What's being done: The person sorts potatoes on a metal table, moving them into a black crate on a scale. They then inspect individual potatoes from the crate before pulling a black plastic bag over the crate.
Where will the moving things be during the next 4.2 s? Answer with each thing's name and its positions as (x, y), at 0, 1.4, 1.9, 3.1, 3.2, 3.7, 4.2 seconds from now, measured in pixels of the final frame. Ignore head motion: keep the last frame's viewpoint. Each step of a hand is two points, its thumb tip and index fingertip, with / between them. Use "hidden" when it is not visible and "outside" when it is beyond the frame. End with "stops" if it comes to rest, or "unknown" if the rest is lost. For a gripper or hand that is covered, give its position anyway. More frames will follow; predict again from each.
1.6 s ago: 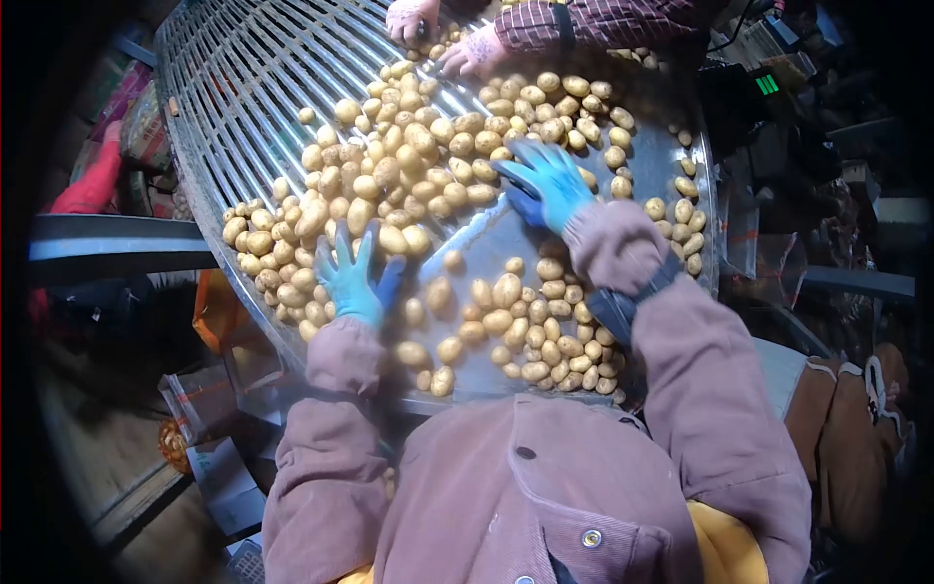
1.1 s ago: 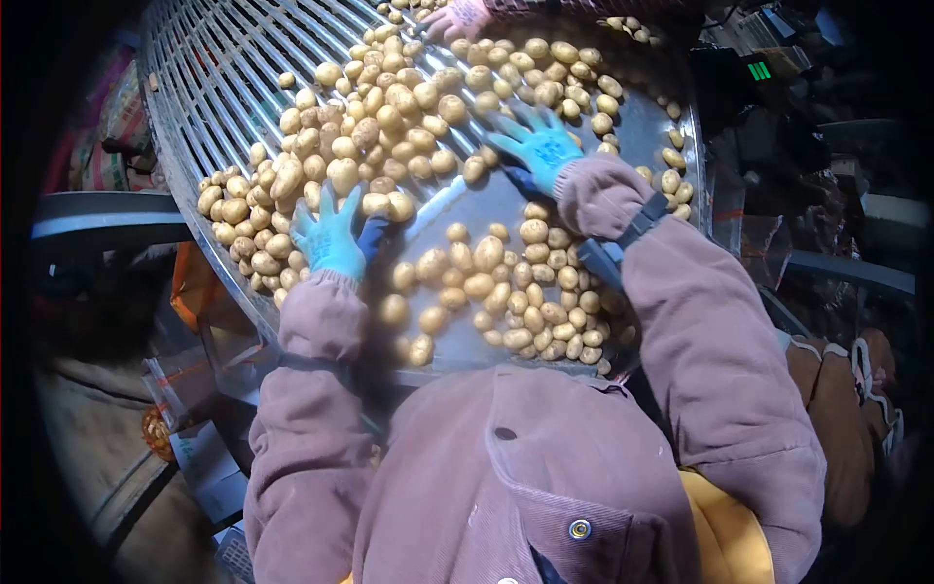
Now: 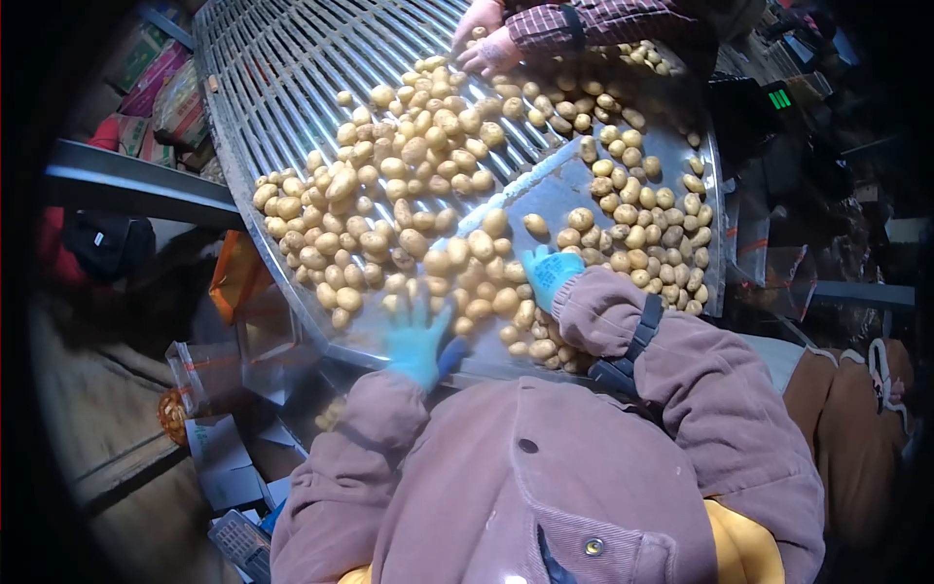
handful of yellow potatoes: hidden hidden hidden hidden hidden (323, 192) (304, 220)
left hand: (457, 339)/(451, 299) (517, 285)/(534, 262) (536, 304)/(531, 293) (324, 348)/(303, 332) (347, 296)/(315, 274) (371, 201)/(346, 173) (300, 198)/(310, 197)
right hand: (538, 284)/(532, 264) (563, 233)/(565, 221) (578, 286)/(591, 264) (578, 248)/(579, 233) (590, 261)/(593, 237) (588, 273)/(586, 251) (591, 269)/(588, 251)

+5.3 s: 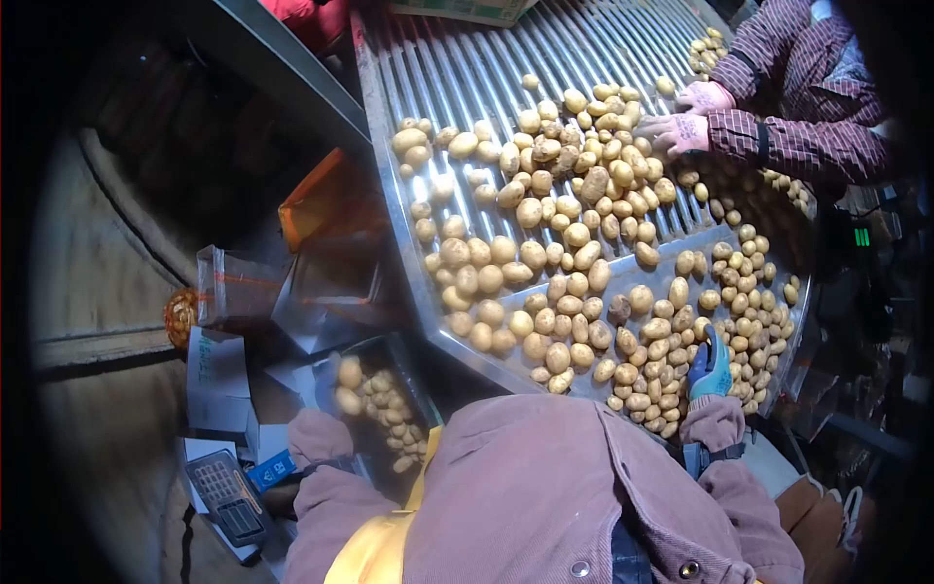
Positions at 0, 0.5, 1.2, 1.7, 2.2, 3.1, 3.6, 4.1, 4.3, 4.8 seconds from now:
handful of yellow potatoes: (412, 145) (412, 145) (433, 134) (512, 144) (346, 343) hidden hidden hidden hidden hidden
handful of yellow potatoes: hidden hidden hidden hidden (470, 154) (468, 133) (454, 191) (362, 391) hidden hidden
left hand: (332, 359)/(356, 355) (411, 175)/(409, 152) (442, 134)/(438, 127) (504, 157)/(515, 137) (321, 336)/(345, 326) (471, 149)/(471, 137) (468, 196)/(451, 182) (355, 374)/(355, 373) (370, 335)/(369, 328) (543, 214)/(546, 194)
right hand: (705, 346)/(709, 328) (703, 347)/(708, 329) (709, 350)/(713, 338) (710, 348)/(715, 335) (707, 348)/(711, 333) (709, 346)/(713, 330) (708, 339)/(711, 325) (708, 342)/(711, 325) (706, 341)/(709, 327) (725, 377)/(728, 364)

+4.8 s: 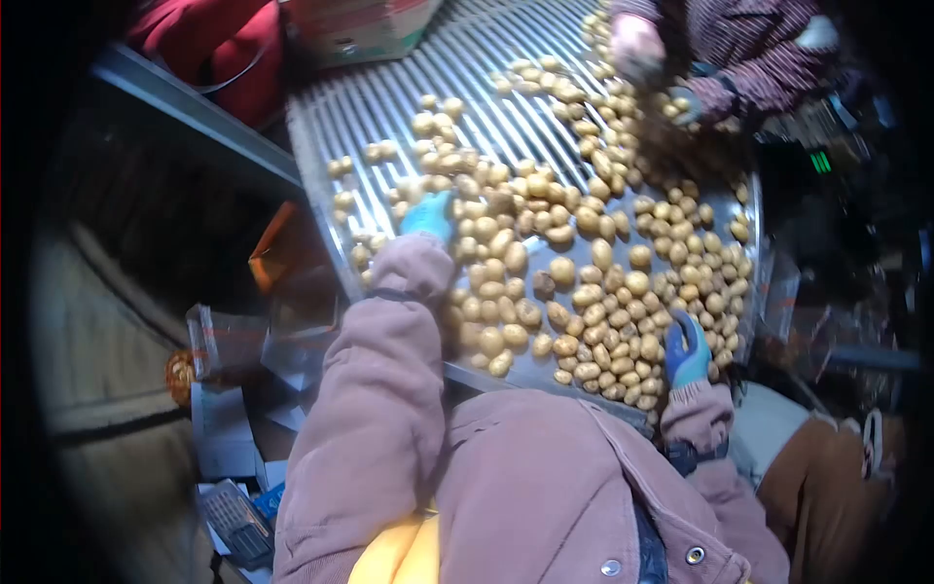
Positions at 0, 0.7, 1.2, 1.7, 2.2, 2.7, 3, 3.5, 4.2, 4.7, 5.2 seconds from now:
handful of yellow potatoes: (442, 197) (469, 365) (381, 467) (381, 469) hidden hidden hidden hidden hidden hidden hidden
handful of large yellow potatoes: hidden hidden hidden hidden hidden hidden (460, 167) (444, 160) (461, 143) (465, 251) (557, 271)
left hand: (453, 214)/(453, 196) (473, 366)/(468, 340) (387, 452)/(386, 453) (387, 457)/(384, 458) (366, 442)/(359, 435) (480, 266)/(476, 236) (480, 200)/(486, 172) (441, 162)/(444, 148) (476, 141)/(456, 131) (483, 261)/(478, 239) (535, 242)/(566, 226)
right hand: (672, 328)/(673, 314) (666, 323)/(664, 311) (661, 310)/(660, 298) (653, 303)/(651, 290) (661, 324)/(657, 312) (661, 332)/(657, 322) (661, 331)/(657, 322) (662, 326)/(658, 318) (661, 331)/(660, 323) (629, 212)/(638, 193) (638, 195)/(625, 203)

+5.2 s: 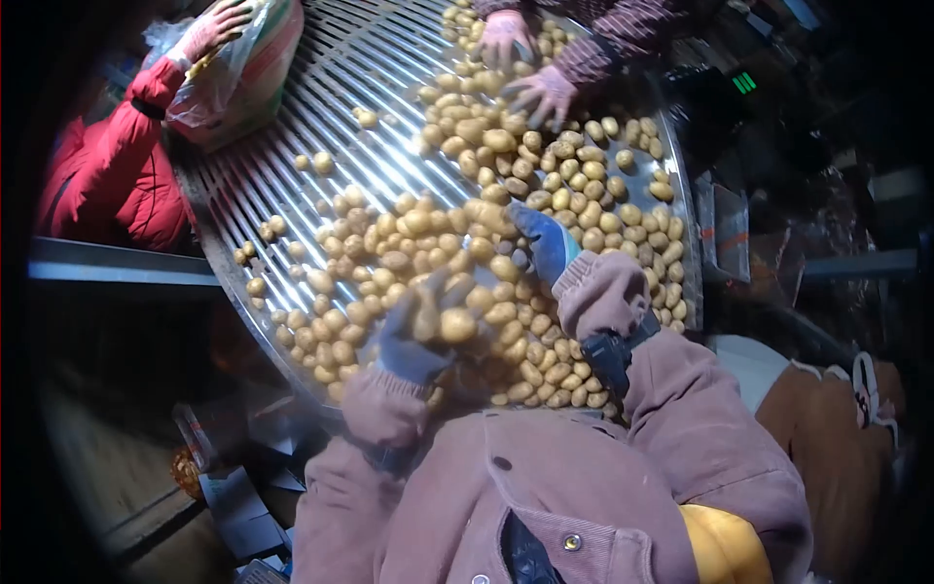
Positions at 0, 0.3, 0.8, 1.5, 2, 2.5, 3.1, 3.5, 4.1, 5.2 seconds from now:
handful of large yellow potatoes: (442, 317) (491, 297) (487, 294) (489, 295) (444, 308) (363, 404) (412, 547) (392, 551) (388, 547) (378, 541)
few small potatoes: hidden hidden (626, 237) (818, 249) hidden hidden hidden hidden hidden hidden
left hand: (412, 294)/(438, 268) (514, 314)/(516, 275) (508, 298)/(512, 265) (517, 286)/(521, 253) (461, 321)/(467, 288) (343, 415)/(349, 380) (393, 556)/(396, 542) (377, 560)/(375, 546) (384, 548)/(379, 543) (366, 535)/(375, 526)
right hand: (511, 206)/(500, 218) (522, 278)/(507, 269) (640, 223)/(624, 206) (809, 254)/(795, 235) (653, 216)/(640, 205) (407, 347)/(396, 329) (370, 372)/(336, 358) (378, 362)/(358, 352) (381, 355)/(364, 343) (381, 357)/(365, 343)

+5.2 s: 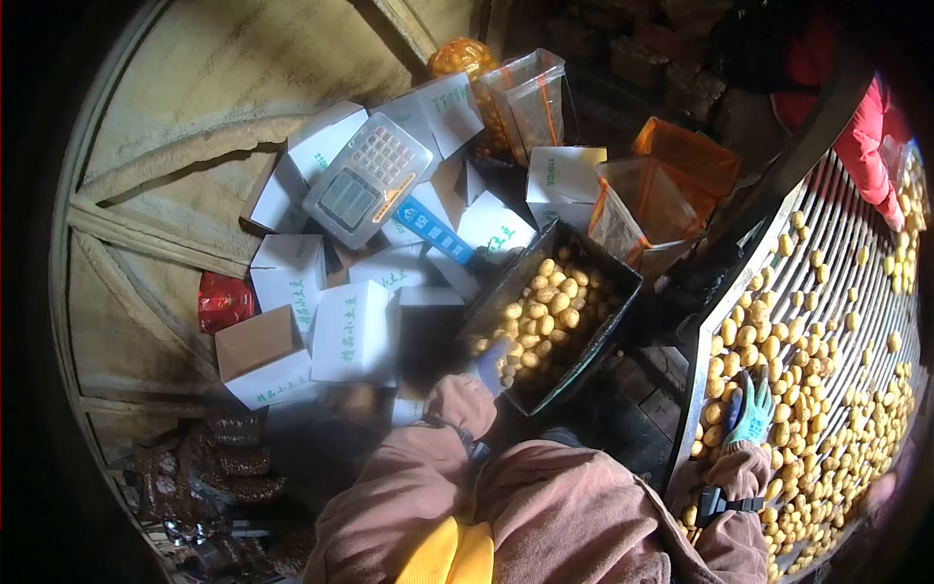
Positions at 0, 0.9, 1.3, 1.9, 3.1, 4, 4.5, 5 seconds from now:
handful of yellow potatoes: hidden (751, 312) (751, 312) (763, 295) (734, 397) (560, 303) hidden hidden
handful of yellow potatoes: hidden hidden hidden hidden hidden hidden (829, 312) (850, 327)
left hand: (508, 339)/(516, 347) (613, 289)/(629, 283) (724, 390)/(750, 357) (758, 316)/(777, 315) (766, 384)/(755, 405) (587, 279)/(590, 289) (822, 324)/(828, 313) (843, 341)/(854, 337)
right hand: (738, 395)/(747, 377) (735, 468)/(757, 450) (723, 507)/(741, 490) (794, 417)/(811, 397) (760, 451)/(779, 429) (827, 413)/(836, 402) (822, 419)/(829, 413) (834, 419)/(840, 411)

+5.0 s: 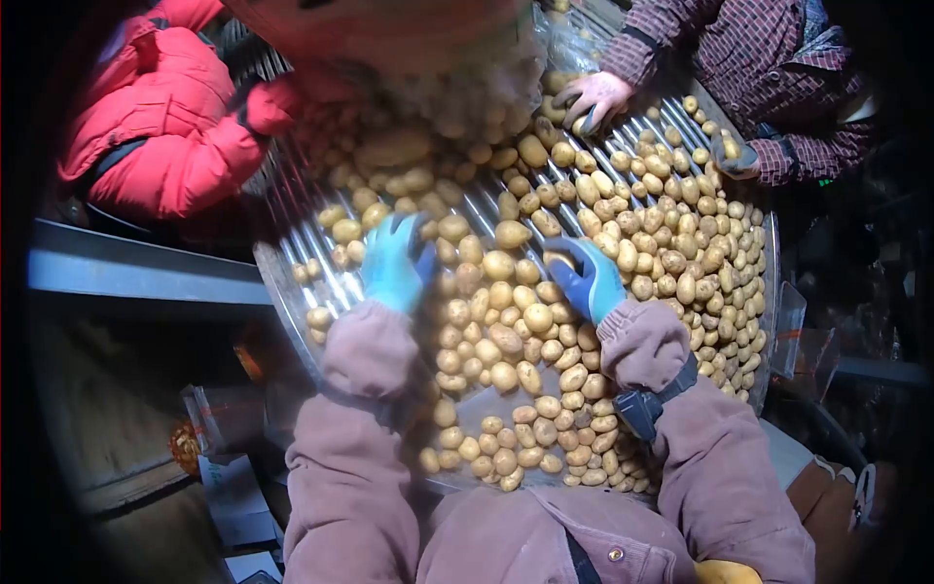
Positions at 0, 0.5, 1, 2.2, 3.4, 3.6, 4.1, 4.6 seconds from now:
handful of yellow potatoes: (414, 234) (451, 270) (430, 568) (386, 554) hidden hidden hidden hidden
pair of yellow potatoes: (560, 261) (515, 239) (585, 425) (470, 560) (392, 557) outside (442, 564) (437, 556)
left hand: (432, 249)/(432, 223) (445, 277)/(446, 251) (407, 561)/(428, 547) (366, 560)/(369, 548) outside outside outside outside
right hand: (549, 268)/(543, 247) (528, 253)/(511, 219) (593, 404)/(560, 406) (460, 567)/(450, 544) (389, 562)/(383, 551) outside/(383, 581) (457, 560)/(456, 556) (455, 550)/(454, 546)

